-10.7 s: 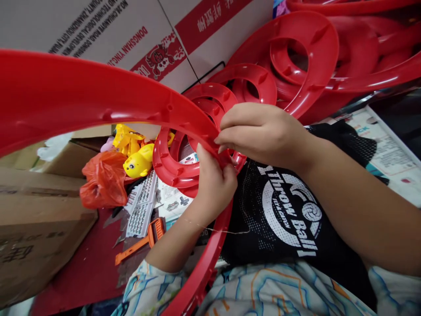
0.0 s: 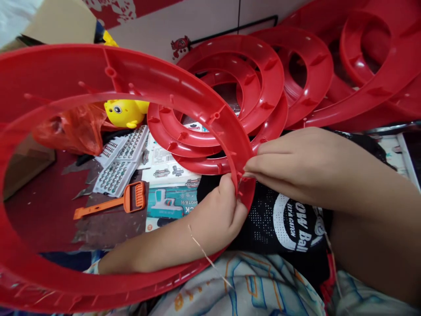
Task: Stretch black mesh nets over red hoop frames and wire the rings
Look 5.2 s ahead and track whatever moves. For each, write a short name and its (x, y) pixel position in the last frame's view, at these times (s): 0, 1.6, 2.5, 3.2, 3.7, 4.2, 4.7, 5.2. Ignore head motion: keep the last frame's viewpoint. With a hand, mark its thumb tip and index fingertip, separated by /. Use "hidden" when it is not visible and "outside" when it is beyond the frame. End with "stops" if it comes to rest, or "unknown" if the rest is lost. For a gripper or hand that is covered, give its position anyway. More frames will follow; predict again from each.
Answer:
red plastic hoop frame: (168, 86) (172, 99) (163, 98) (167, 88) (167, 96) (167, 112) (154, 98) (160, 96)
thin copper light wire: (209, 259) (210, 268) (204, 250) (228, 255) (261, 260) (242, 248) (246, 234) (254, 225)
left hand: (242, 197)/(242, 185) (246, 208)/(251, 200) (243, 181)/(240, 167) (242, 190)/(238, 185) (248, 197)/(242, 169) (240, 179)/(238, 168) (236, 190)/(228, 183) (240, 198)/(234, 188)
right hand: (256, 166)/(255, 174) (249, 166)/(246, 174) (237, 155)/(232, 161) (250, 154)/(249, 167) (245, 157)/(239, 162) (237, 165)/(240, 161) (247, 172)/(249, 175) (246, 154)/(240, 163)

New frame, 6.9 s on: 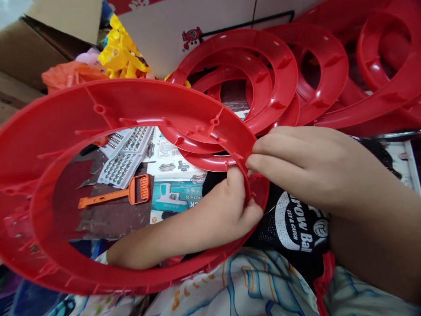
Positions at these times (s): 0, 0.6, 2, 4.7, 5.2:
red plastic hoop frame: (171, 105) (169, 111) (186, 119) (206, 123) (211, 129)
left hand: (253, 201)/(251, 184) (257, 207)/(253, 184) (260, 192)/(249, 185) stops
right hand: (257, 162)/(256, 164) (265, 166)/(261, 177) (263, 170)/(259, 178) unknown

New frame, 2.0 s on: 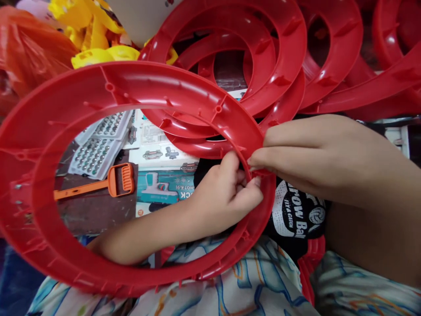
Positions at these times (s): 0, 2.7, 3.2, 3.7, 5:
red plastic hoop frame: (171, 88) (198, 98) (204, 106) (205, 104) (200, 100)
left hand: (259, 180)/(248, 172) (256, 181)/(245, 164) (259, 180)/(244, 169) (258, 175)/(246, 169) (262, 185)/(257, 171)

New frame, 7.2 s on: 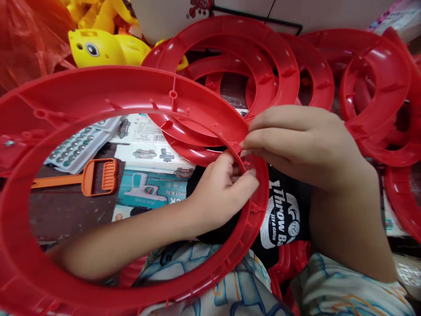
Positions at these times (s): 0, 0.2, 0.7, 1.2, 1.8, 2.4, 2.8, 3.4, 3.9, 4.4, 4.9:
red plastic hoop frame: (174, 97) (172, 91) (177, 84) (176, 76) (182, 94) (190, 92) (180, 94) (183, 96) (185, 102) (190, 96) (179, 96)
left hand: (258, 170)/(249, 162) (253, 176)/(243, 160) (249, 205)/(251, 183) (262, 181)/(251, 166) (267, 212)/(256, 191) (267, 184)/(256, 178) (264, 192)/(260, 182) (251, 187)/(251, 173) (264, 206)/(254, 185) (268, 184)/(262, 193) (260, 187)/(255, 194)
right hand: (251, 139)/(249, 144) (250, 137)/(257, 141) (254, 145)/(267, 165) (260, 149)/(262, 156) (282, 155)/(273, 171) (277, 148)/(268, 166) (265, 164)/(276, 174) (256, 142)/(281, 157) (275, 144)/(288, 167) (272, 155)/(280, 172) (270, 174)/(266, 178)

